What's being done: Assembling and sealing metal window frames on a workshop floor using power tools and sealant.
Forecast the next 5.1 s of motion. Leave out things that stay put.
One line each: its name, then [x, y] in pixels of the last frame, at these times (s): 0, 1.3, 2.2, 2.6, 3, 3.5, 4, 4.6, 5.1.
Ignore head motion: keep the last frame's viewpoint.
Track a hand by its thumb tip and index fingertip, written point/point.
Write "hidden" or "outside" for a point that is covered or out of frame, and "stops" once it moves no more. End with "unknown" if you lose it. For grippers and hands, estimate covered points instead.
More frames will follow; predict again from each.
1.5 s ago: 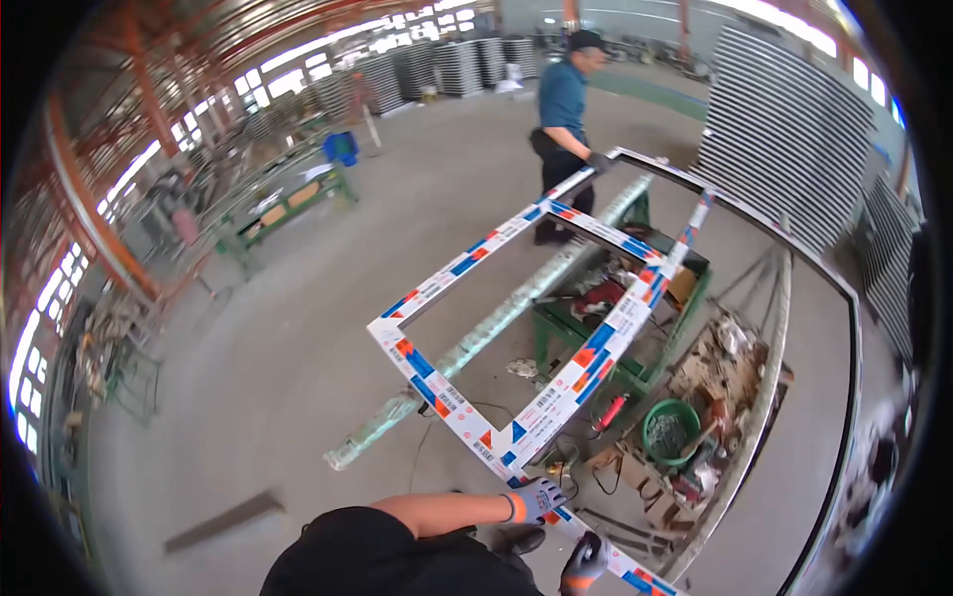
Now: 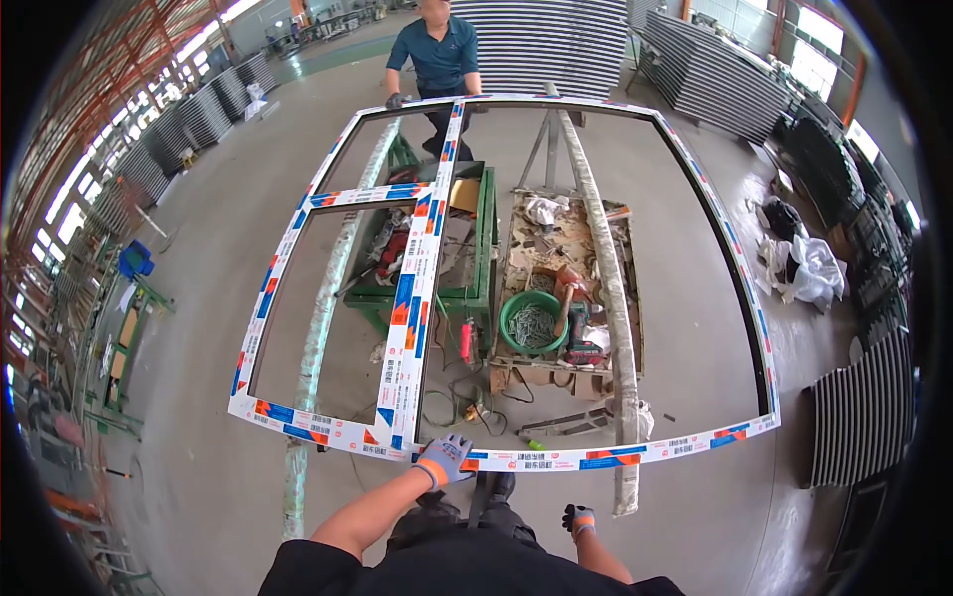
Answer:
metal window frame with printed protective tape: [424, 253] [559, 516] [438, 243] [446, 265] [456, 280] [438, 298] [452, 303] [456, 281] [453, 286]
right hand: [567, 506]/[566, 509] [460, 478]/[492, 415] [550, 489]/[554, 475] [563, 477]/[563, 464] [561, 486]/[560, 474] [557, 475]/[555, 462] [562, 478]/[562, 466] [555, 478]/[555, 469] [527, 438]/[541, 419]

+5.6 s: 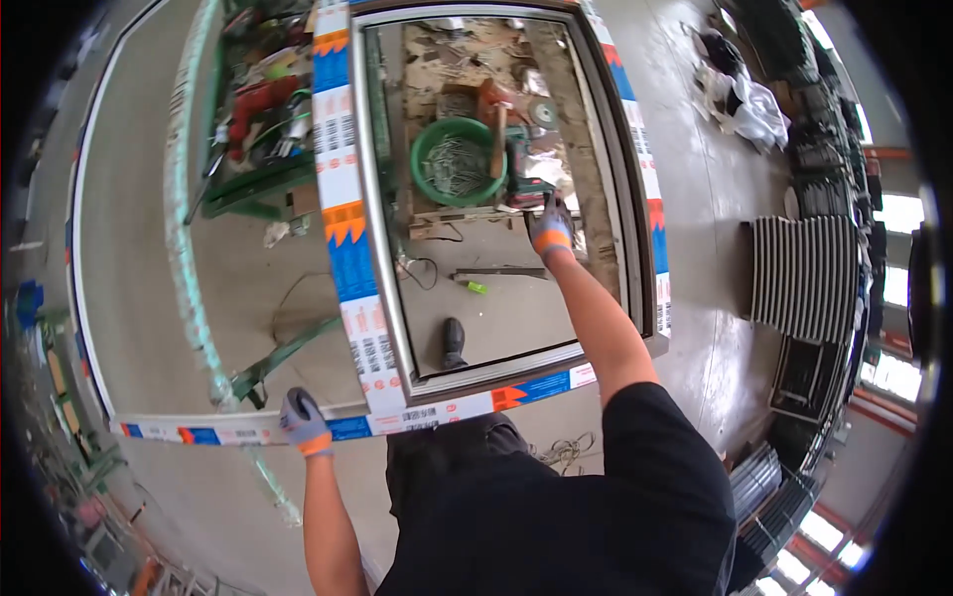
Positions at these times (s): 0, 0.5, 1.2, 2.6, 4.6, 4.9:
metal window frame with printed protective tape: [337, 142] [358, 132] [348, 141] [345, 172] [320, 167] [320, 167]
white cloth rag: [546, 170] [551, 172] [539, 146] [521, 343] [398, 366] [387, 235]
left hand: [303, 396]/[297, 391] [298, 404]/[298, 402] [300, 402]/[296, 395] [307, 376]/[294, 365] [333, 386]/[319, 374] [343, 397]/[330, 386]
right hand: [533, 214]/[553, 195] [539, 179]/[548, 170] [562, 126]/[570, 125] [531, 352]/[543, 348] [402, 362]/[417, 348] [389, 233]/[413, 230]

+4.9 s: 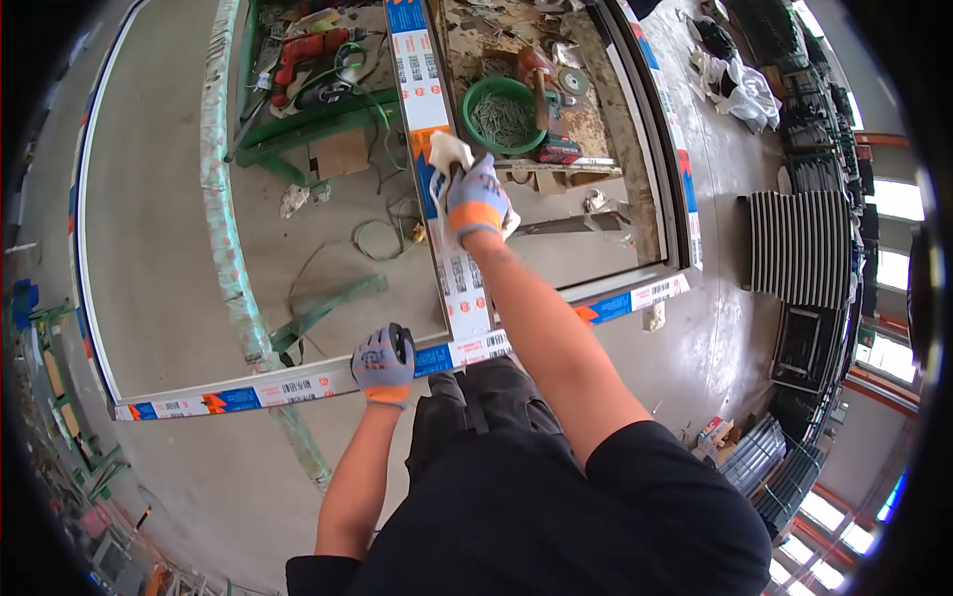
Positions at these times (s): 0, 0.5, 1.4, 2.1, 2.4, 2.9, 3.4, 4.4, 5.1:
white cloth rag: [454, 167] [485, 23] [439, 67] [441, 109] [444, 191] [416, 91] [455, 238] [431, 112] [414, 91]
left hand: [403, 339]/[387, 330] [410, 340]/[402, 333] [404, 339]/[393, 329] [402, 342]/[390, 331] [398, 341]/[387, 331] [399, 339]/[391, 330] [399, 342]/[386, 333] [444, 217]/[413, 198] [434, 210]/[408, 187]
right hand: [458, 163]/[478, 163] [438, 54]/[456, 40] [443, 66]/[455, 69] [438, 100]/[450, 90] [433, 215]/[451, 172] [399, 98]/[412, 79] [430, 280]/[420, 255] [430, 102]/[452, 92] [426, 86]/[445, 79]

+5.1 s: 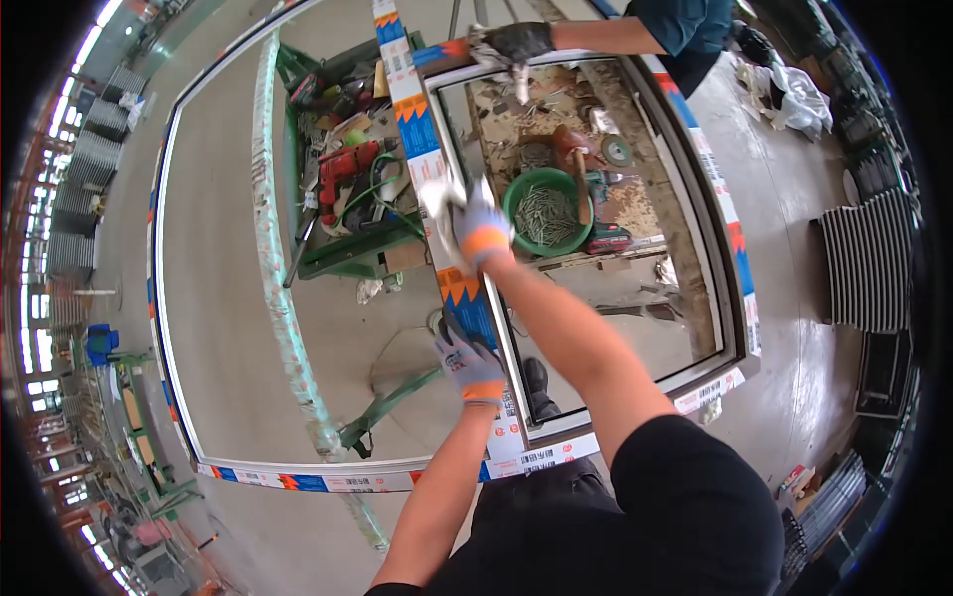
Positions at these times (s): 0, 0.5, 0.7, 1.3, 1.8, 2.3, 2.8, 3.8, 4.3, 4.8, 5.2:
white cloth rag: [450, 209] [586, 420] [680, 384] [719, 255] [730, 293] [702, 177] [718, 214] [697, 144] [706, 173] [696, 182] [685, 137]
left hand: [478, 334]/[451, 313] [459, 305]/[442, 290] [458, 302]/[438, 290] [447, 309]/[419, 298] [442, 321]/[410, 314] [443, 320]/[410, 314] [433, 326]/[403, 318] [444, 326]/[413, 318] [453, 331]/[420, 322] stops
right hand: [461, 203]/[479, 190] [576, 435]/[585, 413] [674, 398]/[691, 379] [725, 248]/[737, 240] [734, 321]/[740, 300] [716, 201]/[720, 196] [727, 242]/[731, 234] [712, 157]/[716, 161] [713, 187]/[720, 179] [715, 188]/[721, 186] [693, 135]/[699, 138]

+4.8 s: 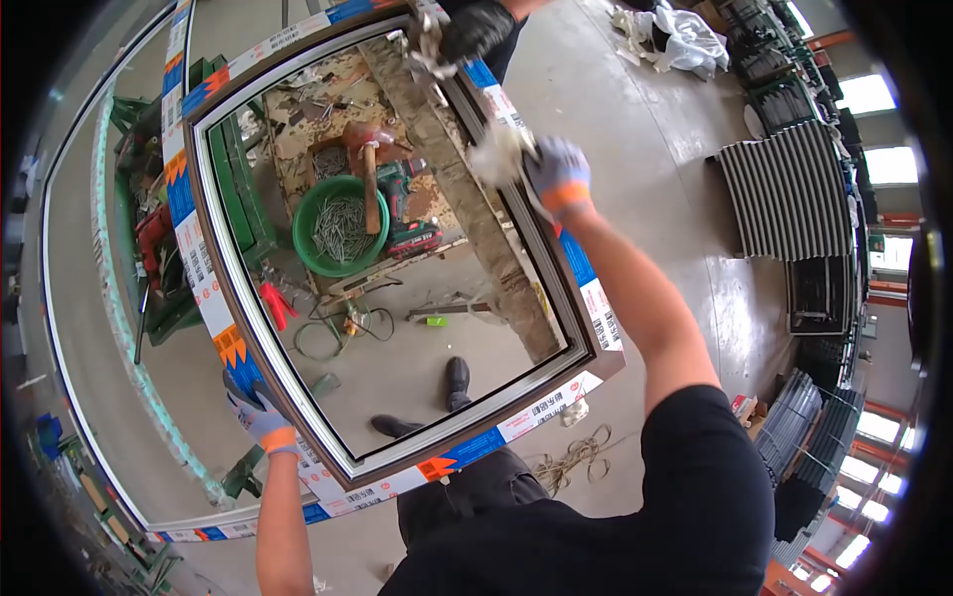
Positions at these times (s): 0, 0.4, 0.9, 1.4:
white cloth rag: [502, 153] [482, 102] [576, 254] [535, 185]
right hand: [529, 155]/[540, 151] [493, 97]/[505, 97] [600, 262]/[606, 256] [559, 188]/[570, 186]

